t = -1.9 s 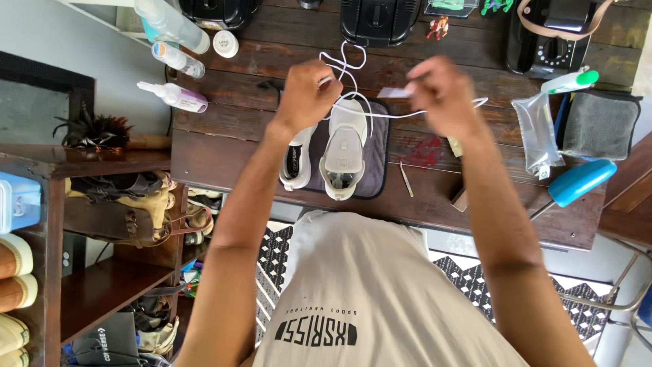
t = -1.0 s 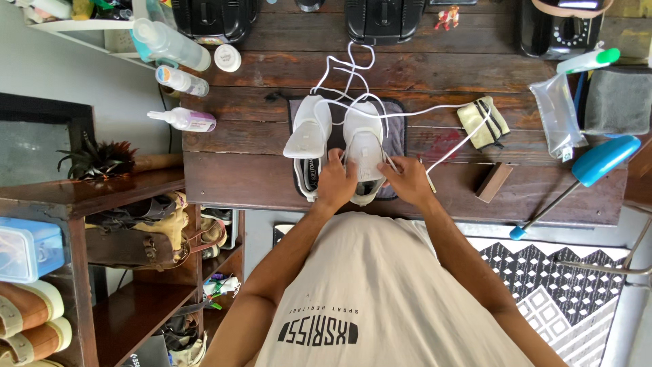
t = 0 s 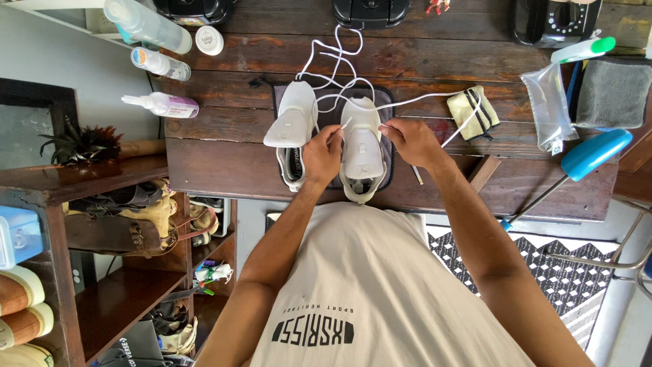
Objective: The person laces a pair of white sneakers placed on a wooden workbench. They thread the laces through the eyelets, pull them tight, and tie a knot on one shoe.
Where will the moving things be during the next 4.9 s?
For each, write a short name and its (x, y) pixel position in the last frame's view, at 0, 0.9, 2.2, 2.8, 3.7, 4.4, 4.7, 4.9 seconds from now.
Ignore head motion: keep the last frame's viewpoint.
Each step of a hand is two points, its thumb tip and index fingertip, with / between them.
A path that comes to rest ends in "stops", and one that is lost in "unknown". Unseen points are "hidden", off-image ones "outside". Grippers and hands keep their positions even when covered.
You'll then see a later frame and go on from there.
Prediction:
right hand: (383, 130)/(383, 128) (386, 132)/(378, 130) (374, 133)/(374, 130) (371, 134)/(372, 126) (356, 134)/(373, 125) stops

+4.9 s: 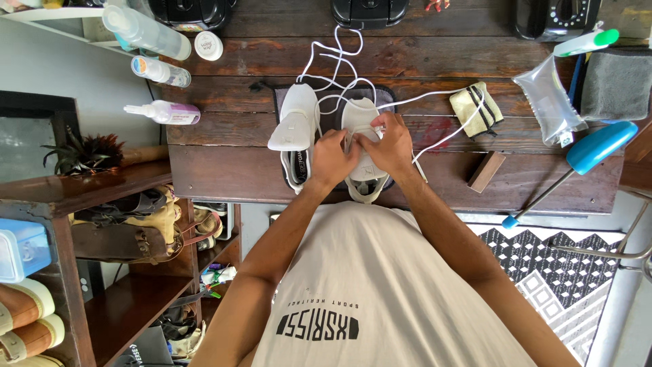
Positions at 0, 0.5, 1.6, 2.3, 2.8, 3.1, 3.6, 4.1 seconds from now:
left hand: (348, 140)/(348, 134) (345, 140)/(349, 134) (346, 142)/(361, 129) (370, 139)/(358, 128) (367, 138)/(360, 127) (375, 141)/(361, 127) (369, 147)/(360, 128) (368, 147)/(364, 128)
right hand: (357, 137)/(375, 127) (359, 140)/(374, 129) (363, 163)/(371, 161) (377, 141)/(383, 131) (381, 138)/(379, 131) (382, 138)/(377, 129) (381, 138)/(376, 133) (380, 136)/(377, 141)

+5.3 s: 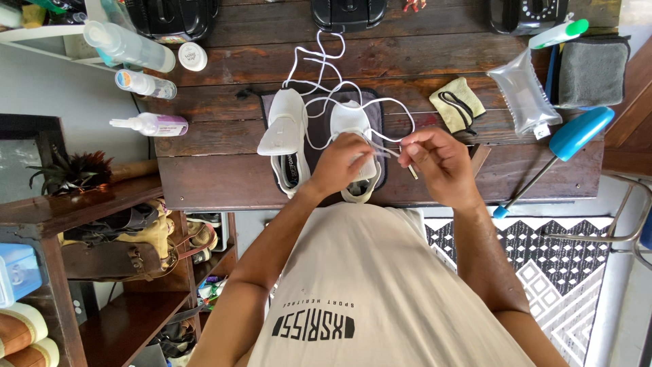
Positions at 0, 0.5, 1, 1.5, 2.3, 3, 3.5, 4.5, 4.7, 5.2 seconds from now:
white sneaker: (354, 149) (354, 149) (354, 149) (356, 152) (356, 163) (356, 163) (356, 163) (354, 148) (358, 150) (354, 153)
white shoelace: (392, 141) (383, 137) (389, 146) (398, 127) (399, 225) (390, 148) (376, 113) (365, 158) (364, 174) (364, 170)
left hand: (370, 159)/(373, 159) (356, 149)/(356, 144) (339, 100)/(353, 95) (362, 101)/(363, 100) (394, 121)/(423, 134) (365, 111)/(368, 120) (364, 110)/(368, 112) (354, 100)/(356, 99) (360, 102)/(361, 106) (350, 116)/(350, 122)
right hand: (408, 147)/(402, 142) (356, 146)/(357, 141) (350, 165)/(348, 164) (357, 170)/(353, 174) (465, 234)/(458, 229) (419, 166)/(413, 173) (348, 136)/(368, 127) (359, 165)/(368, 186) (360, 200)/(369, 216) (361, 191)/(367, 196)

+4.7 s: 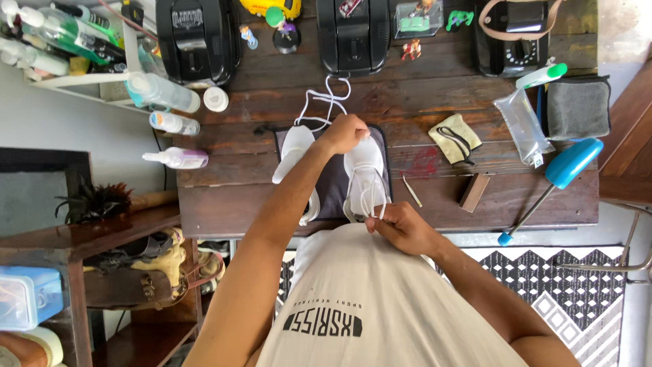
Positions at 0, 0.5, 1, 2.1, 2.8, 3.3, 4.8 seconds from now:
white shoelace: (371, 197) (371, 193) (390, 181) (416, 166) stops
left hand: (366, 134)/(367, 136) (357, 146)/(357, 151) (357, 206)/(373, 197) (351, 169)/(346, 160) (366, 173)/(350, 139) (347, 170)/(351, 152) (353, 164)/(355, 159)
right hand: (367, 220)/(376, 235) (368, 213)/(374, 218) (402, 182)/(397, 186) (359, 163)/(357, 160) (360, 158)/(359, 157) (363, 153)/(361, 152) (361, 152)/(359, 153)

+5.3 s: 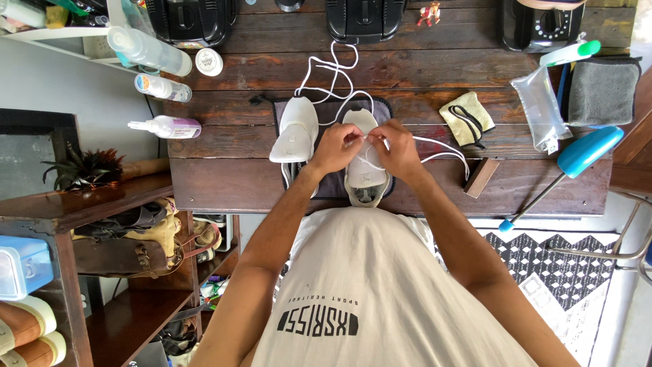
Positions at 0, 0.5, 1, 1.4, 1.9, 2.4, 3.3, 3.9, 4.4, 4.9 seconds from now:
white shoelace: (433, 149) (433, 150) (400, 152) (401, 154) (393, 159) (391, 157) (388, 157) (407, 146) (437, 153) (387, 161)
left hand: (363, 139)/(364, 137) (368, 137)/(361, 141) (358, 136)/(361, 135) (365, 132)/(367, 134) (372, 138)/(364, 137) (372, 140)/(364, 133) (364, 123)/(363, 120) (354, 165)/(353, 163) (353, 175)/(348, 172) (360, 183)/(349, 189)
right hand: (373, 137)/(371, 134) (379, 146)/(373, 138) (409, 147)/(403, 149) (415, 147)/(410, 151) (353, 196)/(349, 194) (348, 215)/(351, 220) (355, 217)/(359, 225) (448, 133)/(452, 140) (374, 145)/(378, 147) (403, 138)/(409, 159)

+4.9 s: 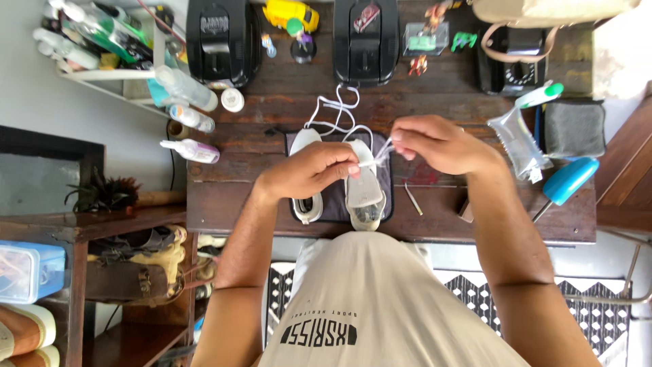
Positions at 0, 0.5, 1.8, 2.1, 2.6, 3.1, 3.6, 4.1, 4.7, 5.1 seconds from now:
white shoelace: (382, 153) (431, 157) (435, 124) (449, 231) (430, 199) (419, 181) (412, 169) (404, 148) (440, 145) (443, 159)
left hand: (360, 167)/(350, 175) (370, 162)/(380, 171) (432, 83)/(442, 81) (361, 132)/(364, 139) (366, 144)/(370, 148) (364, 142)/(369, 147) (369, 195)/(385, 175) (321, 202)/(308, 215) (361, 172)/(363, 169) (366, 172)/(356, 167)
right hand: (395, 137)/(401, 155) (484, 133)/(488, 161) (466, 115)/(467, 97) outside/(488, 348) unknown

